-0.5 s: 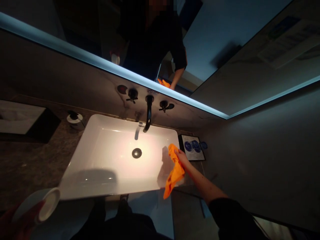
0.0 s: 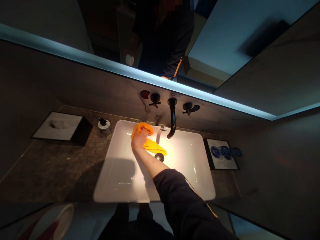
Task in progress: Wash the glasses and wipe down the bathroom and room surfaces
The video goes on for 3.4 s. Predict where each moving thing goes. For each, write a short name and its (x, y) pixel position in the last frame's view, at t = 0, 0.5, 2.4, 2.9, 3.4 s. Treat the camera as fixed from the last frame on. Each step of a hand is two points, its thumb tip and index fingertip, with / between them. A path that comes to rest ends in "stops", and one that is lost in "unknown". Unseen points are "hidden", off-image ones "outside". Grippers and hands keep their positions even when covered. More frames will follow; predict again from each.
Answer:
orange cleaning cloth: (147, 138) (132, 172) (172, 191) (111, 187) (62, 185)
small white dish: hidden hidden (247, 174) (224, 172) (190, 169)
right hand: (138, 130)/(142, 128) (116, 196)/(116, 188) (238, 172)/(238, 167) (144, 162)/(143, 158) (99, 132)/(111, 124)

